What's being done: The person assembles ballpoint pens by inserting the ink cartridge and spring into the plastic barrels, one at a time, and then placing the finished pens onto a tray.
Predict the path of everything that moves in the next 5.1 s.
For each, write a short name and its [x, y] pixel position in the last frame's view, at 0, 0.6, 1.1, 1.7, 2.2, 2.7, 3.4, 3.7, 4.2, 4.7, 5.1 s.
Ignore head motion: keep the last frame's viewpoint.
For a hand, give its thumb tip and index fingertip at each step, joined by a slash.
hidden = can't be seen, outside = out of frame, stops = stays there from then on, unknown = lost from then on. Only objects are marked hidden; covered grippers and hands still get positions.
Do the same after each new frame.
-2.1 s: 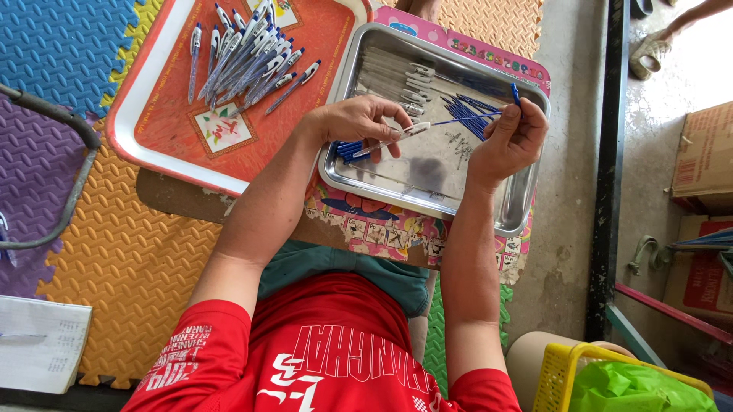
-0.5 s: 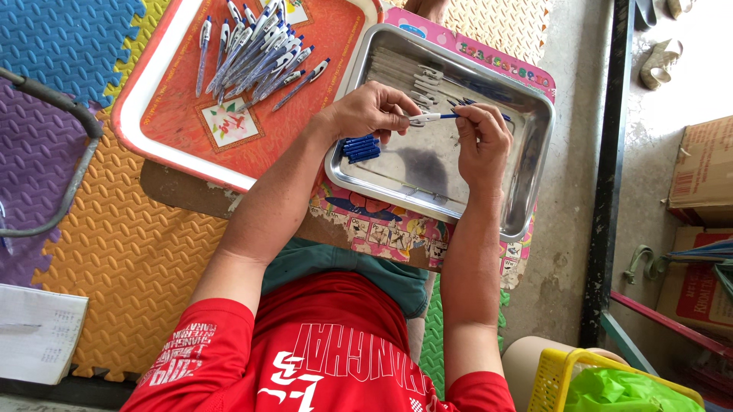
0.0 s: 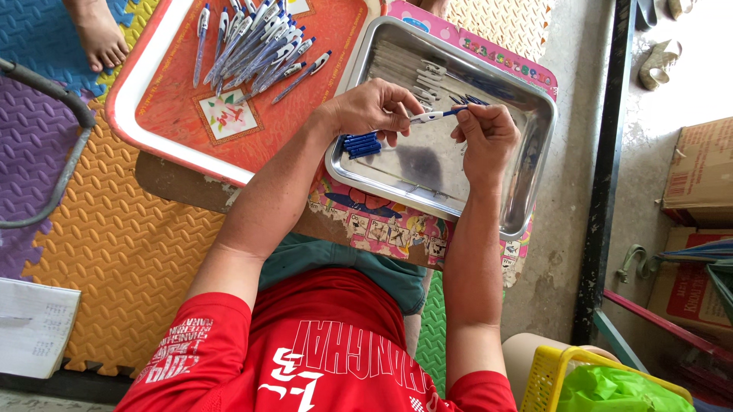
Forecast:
clear pen barrel with white clip: [405, 121] [405, 119] [405, 117] [395, 108] [234, 25] hidden hidden hidden hidden hidden hidden
clear pen barrel with white clip: hidden hidden hidden hidden [392, 110] [398, 113] [406, 106] [403, 107] [406, 118] [404, 124] [408, 119]
left hand: [410, 126]/[423, 114] [410, 125]/[422, 113] [411, 121]/[422, 113] [420, 109]/[416, 118] [247, 17]/outside [372, 39]/[376, 39] [421, 107]/[427, 102] [417, 112]/[428, 105] [422, 121]/[435, 119] [421, 128]/[435, 126] [423, 121]/[436, 117]
right hand: [463, 112]/[470, 109] [453, 109]/[460, 108] [442, 112]/[450, 115] [445, 113]/[454, 94] [418, 138]/[415, 136] [418, 127]/[420, 113] [410, 186]/[408, 179] [430, 154]/[429, 146] [448, 133]/[445, 129] [438, 131]/[448, 132] [501, 108]/[487, 110]

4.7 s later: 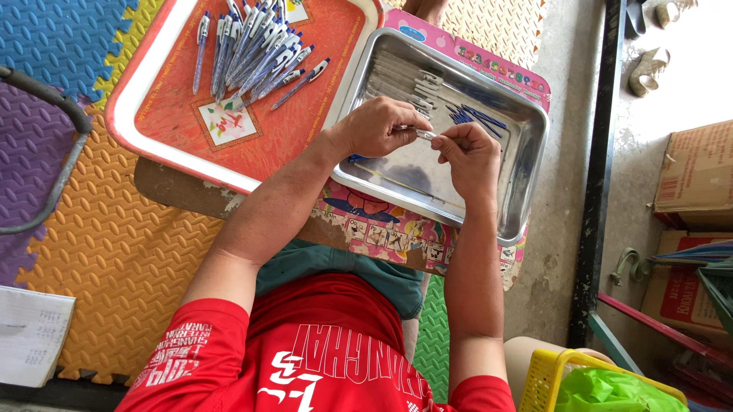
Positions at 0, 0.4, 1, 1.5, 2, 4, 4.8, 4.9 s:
clear pen barrel with white clip: [401, 129] [406, 124] [405, 118] [410, 114] [409, 119] [398, 104] [394, 108] [395, 113]
thin blue ink cartridge: hidden hidden hidden [479, 126] [499, 106] [388, 114] hidden hidden
left hand: [418, 133]/[432, 132] [420, 127]/[433, 122] [420, 122]/[431, 115] [417, 110]/[425, 98] [419, 114]/[426, 100] [411, 101]/[415, 87] [406, 107]/[412, 94] [409, 115]/[415, 100]
right hand: [435, 136]/[444, 137] [496, 114]/[482, 116] [486, 140]/[487, 141] [478, 140]/[481, 141] [495, 129]/[498, 102] [406, 258]/[409, 279] [432, 133]/[430, 123] [462, 120]/[460, 111]

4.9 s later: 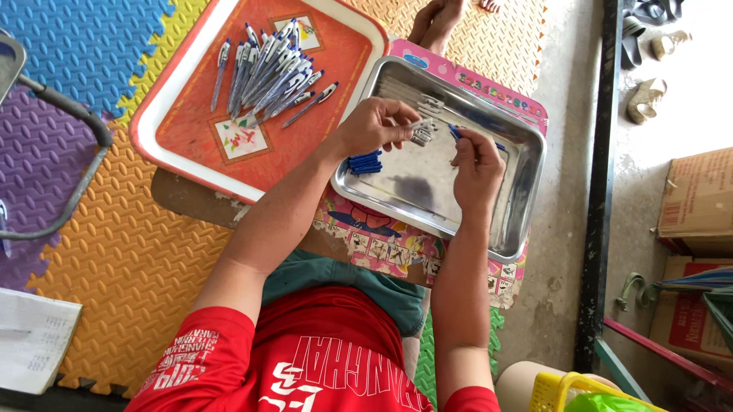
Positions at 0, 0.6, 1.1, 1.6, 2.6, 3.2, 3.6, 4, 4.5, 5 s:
clear pen barrel with white clip: [399, 132] [400, 140] [401, 145] [409, 145] [283, 54] hidden hidden hidden hidden hidden
clear pen barrel with white clip: hidden hidden hidden hidden [402, 129] [406, 133] [416, 155] [419, 159] [416, 152] [413, 145]
blue pen plunger: [456, 134] [442, 146] [441, 149] hidden hidden hidden hidden hidden hidden hidden
left hand: [411, 134]/[417, 121] [412, 146]/[420, 136] [410, 151]/[424, 142] [422, 147]/[434, 133] [313, 47]/[312, 41] [424, 138]/[420, 132] [422, 162]/[428, 154] [422, 164]/[429, 158] [422, 157]/[430, 150] [420, 154]/[425, 148]
right hand: [462, 140]/[460, 132] [451, 145]/[446, 142] [447, 146]/[452, 145] [448, 145]/[445, 130] [428, 135]/[429, 131] [467, 181]/[473, 181] [465, 182]/[469, 173] [463, 160]/[467, 155] [510, 142]/[509, 135] [492, 147]/[493, 148]

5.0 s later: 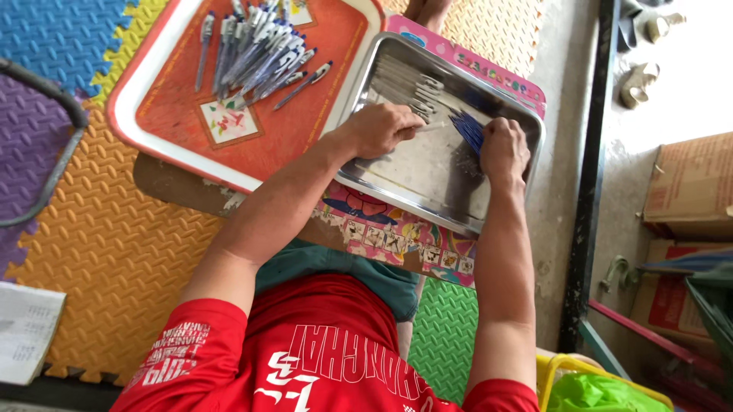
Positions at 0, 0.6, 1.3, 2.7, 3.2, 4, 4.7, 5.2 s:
clear pen barrel with white clip: [409, 127] [416, 138] [411, 152] [411, 155] [410, 113] [391, 93] [403, 124] [404, 132]
thin blue ink cartridge: [480, 134] [483, 127] [463, 140] [481, 129] hidden hidden hidden hidden
left hand: [417, 137]/[422, 131] [419, 137]/[429, 135] [419, 145]/[428, 143] [415, 151]/[428, 150] [412, 113]/[424, 109] [396, 92]/[407, 85] [417, 123]/[421, 123] [419, 132]/[422, 131]
right hand: [489, 129]/[490, 130] [499, 122]/[491, 114] [468, 118]/[462, 122] [507, 124]/[508, 112] [453, 127]/[446, 115] [418, 127]/[415, 117] [462, 123]/[471, 114] [458, 124]/[467, 113]

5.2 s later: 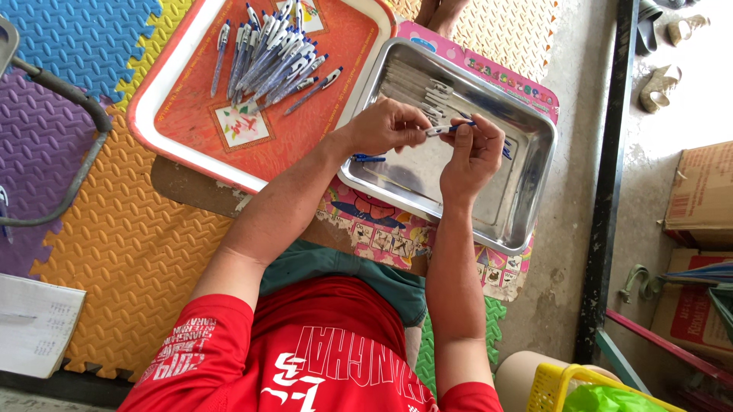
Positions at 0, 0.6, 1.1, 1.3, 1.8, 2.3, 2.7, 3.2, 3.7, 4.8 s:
left hand: [427, 135]/[430, 135] [426, 140]/[432, 138] [423, 142]/[431, 137] [420, 143]/[430, 136] [418, 143]/[432, 133] [418, 144]/[432, 131] [418, 142]/[433, 128] [417, 136]/[431, 123] [416, 144]/[431, 135] [421, 149]/[435, 139]
right hand: [466, 127]/[476, 117] [488, 134]/[497, 125] [484, 133]/[497, 125] [483, 132]/[493, 124] [482, 132]/[496, 123] [484, 135]/[506, 120] [479, 136]/[485, 127] [473, 131]/[490, 121] [482, 133]/[488, 116] [471, 133]/[454, 105]

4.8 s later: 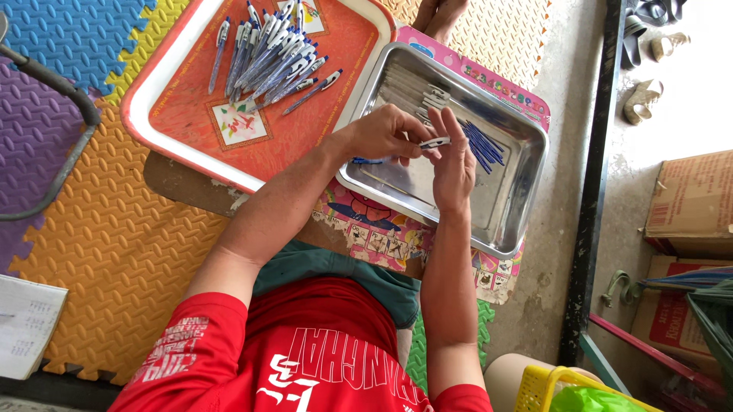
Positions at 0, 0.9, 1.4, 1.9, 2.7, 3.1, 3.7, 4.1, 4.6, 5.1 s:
clear pen barrel with white clip: [415, 147] [259, 34] hidden hidden hidden hidden hidden hidden hidden hidden
clear pen barrel with white clip: hidden [406, 120] [409, 121] [411, 135] [409, 148] [406, 155] [400, 165] [397, 166] [406, 121] [403, 127]
left hand: [419, 152]/[433, 142] [265, 30]/[270, 18] [365, 50]/[367, 49] [432, 144]/[444, 131] [434, 152]/[443, 146] [431, 158]/[438, 159] [427, 157]/[434, 166] [427, 157]/[430, 167] [419, 105]/[440, 88] [418, 108]/[434, 93]
right hand: [469, 137]/[452, 110] [417, 147]/[415, 142] [427, 136]/[431, 131] [443, 208]/[441, 199] [457, 147]/[460, 143] [452, 149]/[450, 146] [444, 154]/[440, 160] [441, 154]/[440, 157] [509, 151]/[504, 146] [480, 158]/[483, 159]

